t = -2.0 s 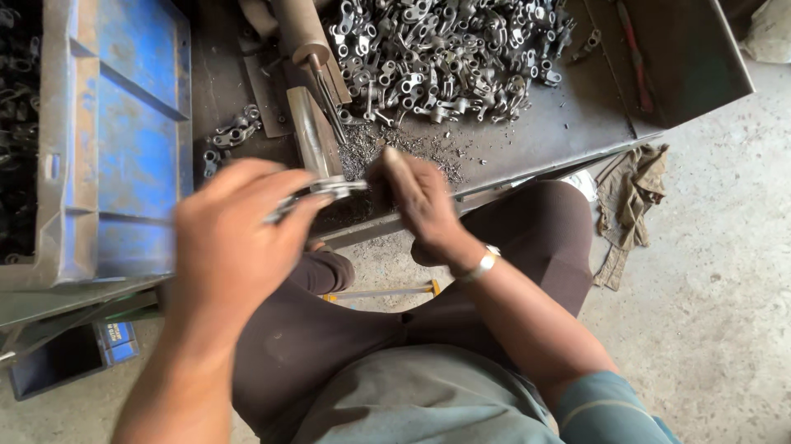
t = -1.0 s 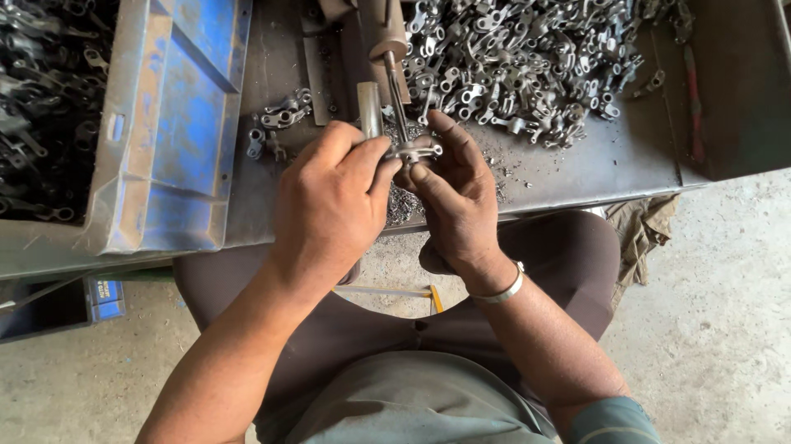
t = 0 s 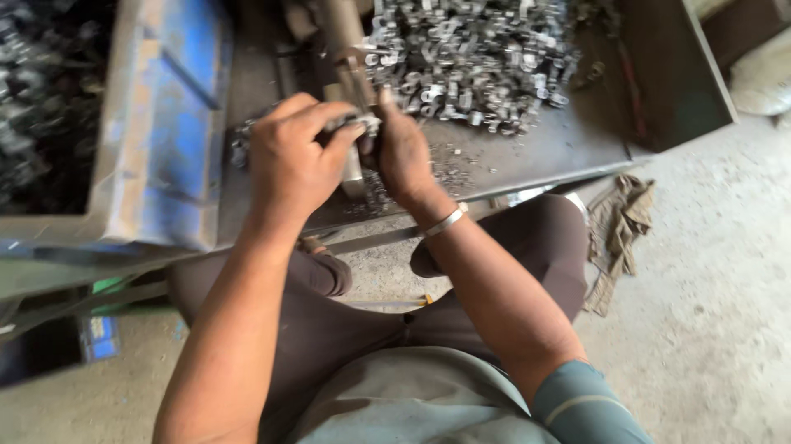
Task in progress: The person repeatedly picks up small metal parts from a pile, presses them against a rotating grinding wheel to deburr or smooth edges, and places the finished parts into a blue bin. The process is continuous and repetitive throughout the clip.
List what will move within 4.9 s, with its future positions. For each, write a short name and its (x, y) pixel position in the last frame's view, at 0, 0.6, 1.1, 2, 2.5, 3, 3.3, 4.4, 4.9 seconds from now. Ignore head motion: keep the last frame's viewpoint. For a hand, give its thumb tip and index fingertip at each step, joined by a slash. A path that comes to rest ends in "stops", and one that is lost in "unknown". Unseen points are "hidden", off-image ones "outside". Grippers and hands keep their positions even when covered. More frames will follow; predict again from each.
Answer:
small metal rocker arm: (361, 125) (299, 209) hidden hidden hidden hidden hidden hidden hidden
small metal rocker arm: hidden (531, 106) (400, 160) (375, 155) (371, 146) (359, 121) (376, 160) hidden hidden
small metal rocker arm: hidden hidden hidden hidden hidden hidden (493, 156) (382, 144) (371, 137)
left hand: (362, 127)/(349, 109) (269, 188)/(284, 187) (367, 179)/(353, 144) (364, 161)/(353, 143) (362, 144)/(346, 124) (351, 119)/(340, 107) (354, 163)/(348, 147) (367, 153)/(356, 132) (367, 142)/(344, 120)
right hand: (388, 87)/(367, 133) (518, 104)/(543, 92) (415, 173)/(439, 100) (401, 119)/(389, 167) (400, 106)/(386, 156) (385, 93)/(362, 140) (476, 143)/(474, 122) (398, 143)/(396, 124) (396, 96)/(385, 146)

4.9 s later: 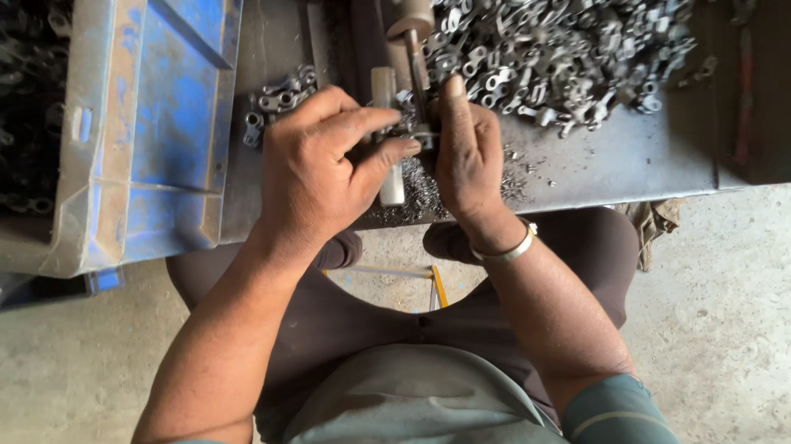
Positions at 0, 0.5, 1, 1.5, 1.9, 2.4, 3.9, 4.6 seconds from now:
small metal rocker arm: (420, 136) (413, 121) (304, 219) hidden hidden hidden hidden hidden
small metal rocker arm: hidden hidden (573, 93) (552, 128) (439, 156) (423, 143) (333, 219) hidden
small metal rocker arm: hidden hidden hidden hidden hidden hidden (533, 132) (426, 140)
left hand: (417, 146)/(392, 114) (416, 136)/(404, 113) (246, 185)/(272, 176) (419, 213)/(402, 194) (416, 178)/(404, 149) (414, 162)/(395, 141) (389, 228)/(368, 218) (418, 150)/(398, 132)
right hand: (460, 83)/(432, 142) (450, 83)/(417, 134) (558, 86)/(579, 51) (557, 127)/(590, 90) (445, 166)/(474, 121) (468, 106)/(442, 160) (522, 144)/(539, 111) (470, 105)/(434, 149)

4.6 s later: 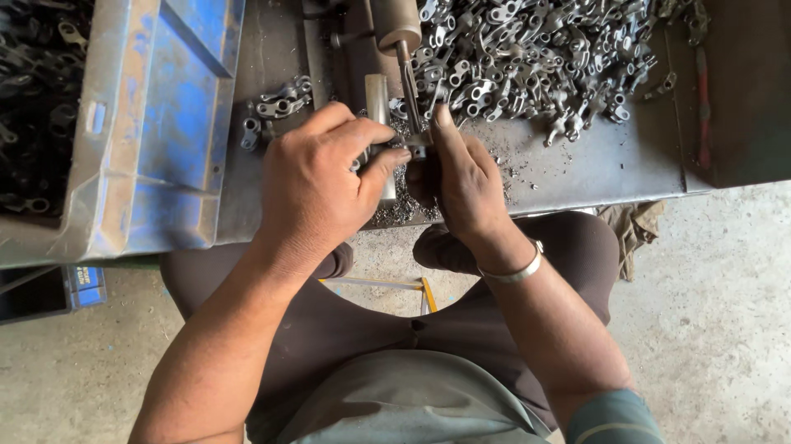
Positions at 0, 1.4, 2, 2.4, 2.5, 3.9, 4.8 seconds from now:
small metal rocker arm: (413, 143) (351, 189) (349, 203) hidden hidden hidden hidden
small metal rocker arm: hidden hidden (496, 73) (495, 145) (485, 144) (410, 119) (356, 190)
left hand: (406, 151)/(387, 134) (322, 183)/(327, 200) (318, 189)/(328, 213) unknown
right hand: (453, 112)/(420, 153) (496, 109)/(515, 69) (498, 84)/(506, 72) (515, 129)/(530, 110) (499, 140)/(511, 123) (446, 75)/(417, 130) (555, 144)/(556, 125)

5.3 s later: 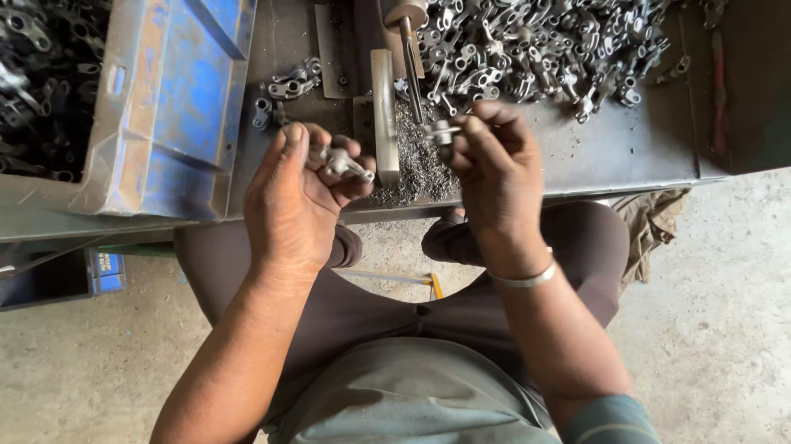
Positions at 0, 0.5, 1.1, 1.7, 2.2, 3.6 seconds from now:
small metal rocker arm: (342, 164) hidden hidden hidden (313, 209) hidden
small metal rocker arm: (444, 132) (420, 135) (420, 115) (413, 99) (306, 175) hidden
small metal rocker arm: hidden hidden hidden hidden (582, 116) (418, 121)
left hand: (308, 131)/(331, 142) (414, 145)/(406, 116) (407, 124)/(389, 88) (408, 101)/(400, 85) (281, 154)/(298, 161) (409, 130)/(396, 103)
right hand: (484, 125)/(489, 112) (456, 131)/(470, 117) (464, 90)/(427, 129) (443, 77)/(417, 123) (576, 120)/(587, 86) (465, 86)/(430, 137)

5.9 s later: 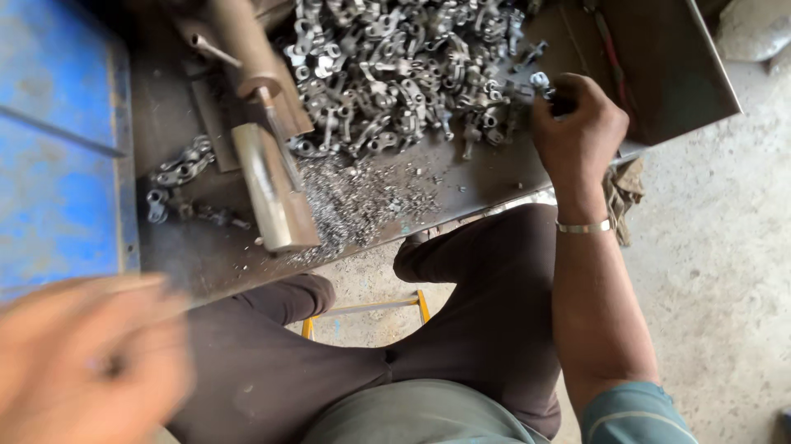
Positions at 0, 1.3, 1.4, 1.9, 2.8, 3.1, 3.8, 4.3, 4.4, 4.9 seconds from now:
small metal rocker arm: (544, 86) (300, 154) (297, 152) (259, 259) hidden hidden hidden hidden hidden hidden
small metal rocker arm: hidden hidden hidden (403, 166) (336, 199) (317, 185) (313, 214) (245, 288) (277, 281) hidden
small metal rocker arm: hidden hidden hidden hidden hidden hidden hidden (385, 148) (379, 169) (326, 195)
left hand: (221, 267)/(187, 256) (286, 166)/(264, 151) (288, 162)/(267, 146) (233, 258)/(215, 242) (322, 239)/(297, 215) (302, 197)/(280, 176) (292, 220)/(273, 204) (278, 268)/(278, 259) (301, 276)/(291, 255) (306, 221)/(285, 203)
right hand: (539, 93)/(556, 77) (331, 108)/(320, 164) (331, 103)/(317, 157) (374, 156)/(367, 142) (346, 204)/(363, 162) (353, 142)/(333, 182) (335, 159)/(318, 208) (384, 164)/(383, 138) (381, 183)/(378, 151) (361, 195)/(364, 165)

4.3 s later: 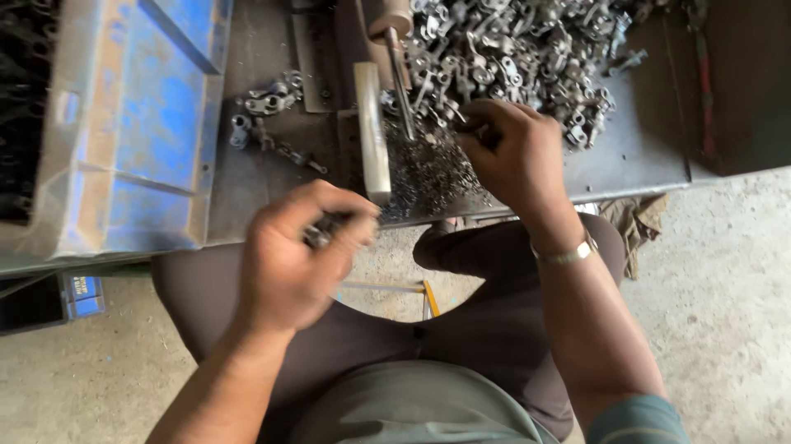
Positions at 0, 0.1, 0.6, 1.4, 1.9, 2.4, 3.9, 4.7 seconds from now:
small metal rocker arm: (328, 228) (365, 227) hidden hidden hidden hidden hidden hidden
small metal rocker arm: (467, 125) (467, 143) (424, 153) (400, 121) (395, 172) (304, 234) hidden hidden
small metal rocker arm: hidden hidden hidden hidden hidden (605, 128) (398, 107) (366, 230)
left hand: (363, 216)/(363, 207) (390, 226)/(383, 204) (405, 174)/(391, 151) (391, 128)/(373, 106) (384, 173)/(371, 154) (297, 213)/(300, 198) (391, 114)/(377, 93) (371, 246)/(369, 225)
right hand: (462, 140)/(468, 114) (466, 156)/(470, 124) (451, 163)/(461, 133) (433, 83)/(406, 139) (428, 125)/(396, 172) (583, 108)/(590, 91) (435, 78)/(403, 125) (446, 151)/(437, 169)

